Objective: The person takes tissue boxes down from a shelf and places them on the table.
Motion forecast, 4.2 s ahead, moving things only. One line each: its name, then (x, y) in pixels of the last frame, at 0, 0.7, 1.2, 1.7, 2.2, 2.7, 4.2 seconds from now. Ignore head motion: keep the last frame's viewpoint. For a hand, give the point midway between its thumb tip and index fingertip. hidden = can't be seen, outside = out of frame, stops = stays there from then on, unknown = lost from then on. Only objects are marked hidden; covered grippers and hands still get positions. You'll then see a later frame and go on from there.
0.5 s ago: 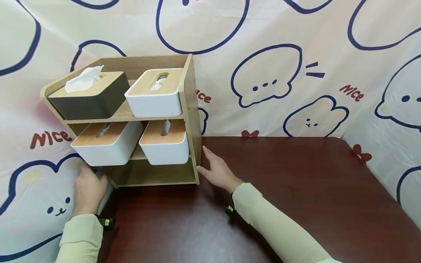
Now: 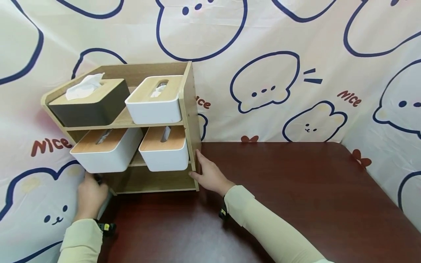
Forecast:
wooden three-tier shelf: (134, 129) (134, 129) (135, 129) (139, 129) (142, 130) (148, 131) (165, 132)
white tissue box with pale wooden lid: (155, 99) (155, 99) (155, 99) (160, 99) (164, 99) (172, 100) (193, 100)
left hand: (95, 178) (94, 179) (96, 179) (99, 179) (102, 178) (108, 176) (124, 177)
right hand: (189, 160) (190, 156) (190, 156) (192, 156) (196, 157) (202, 158) (218, 161)

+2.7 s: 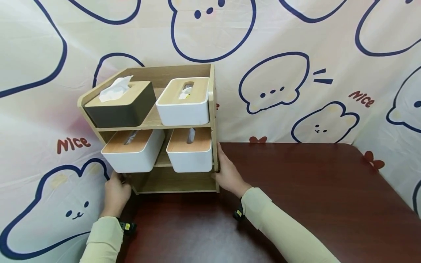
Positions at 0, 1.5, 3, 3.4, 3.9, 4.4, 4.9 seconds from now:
wooden three-tier shelf: (160, 131) (178, 132) (204, 131) (211, 130) (220, 129) (230, 128) (238, 127)
white tissue box with pale wooden lid: (184, 101) (205, 101) (235, 100) (244, 100) (253, 98) (264, 98) (274, 97)
left hand: (122, 174) (137, 175) (158, 174) (163, 172) (169, 171) (177, 172) (185, 172)
right hand: (211, 158) (227, 161) (248, 165) (254, 165) (261, 164) (270, 165) (279, 165)

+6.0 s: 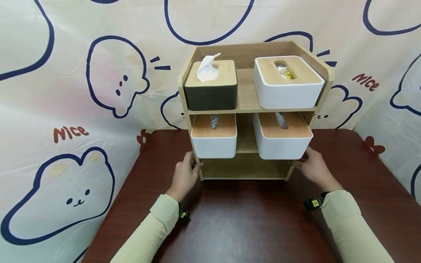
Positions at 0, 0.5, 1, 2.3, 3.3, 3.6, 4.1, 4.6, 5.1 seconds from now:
right hand: (288, 151) (289, 148) (288, 146) (291, 150) (294, 147) (301, 139) (317, 117) (325, 103) (323, 98)

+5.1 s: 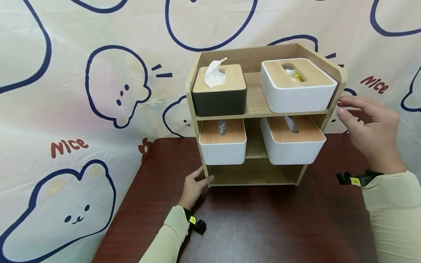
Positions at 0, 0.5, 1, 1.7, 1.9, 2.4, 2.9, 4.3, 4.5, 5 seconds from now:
white tissue box with pale wooden lid: (297, 85) (297, 85) (297, 85) (297, 85) (297, 86) (295, 87) (288, 88) (286, 89) (284, 90) (282, 91)
right hand: (334, 103) (332, 96) (325, 102) (322, 101) (322, 100) (317, 103) (302, 101) (307, 101) (305, 103) (300, 104)

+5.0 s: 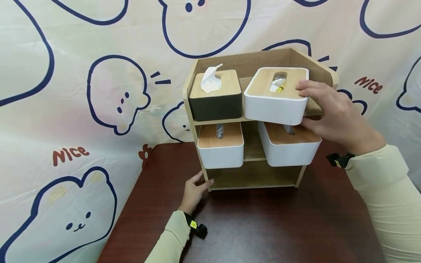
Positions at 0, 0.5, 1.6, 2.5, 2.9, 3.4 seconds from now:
white tissue box with pale wooden lid: (277, 94) (277, 96) (277, 94) (282, 91) (284, 88) (290, 78)

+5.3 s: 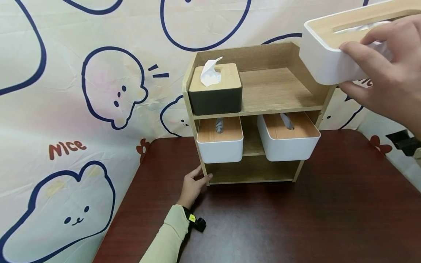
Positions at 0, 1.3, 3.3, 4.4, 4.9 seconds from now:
white tissue box with pale wooden lid: (360, 44) (378, 44) (384, 52) (381, 64) (377, 75)
right hand: (338, 58) (370, 53) (385, 60) (376, 77) (366, 83)

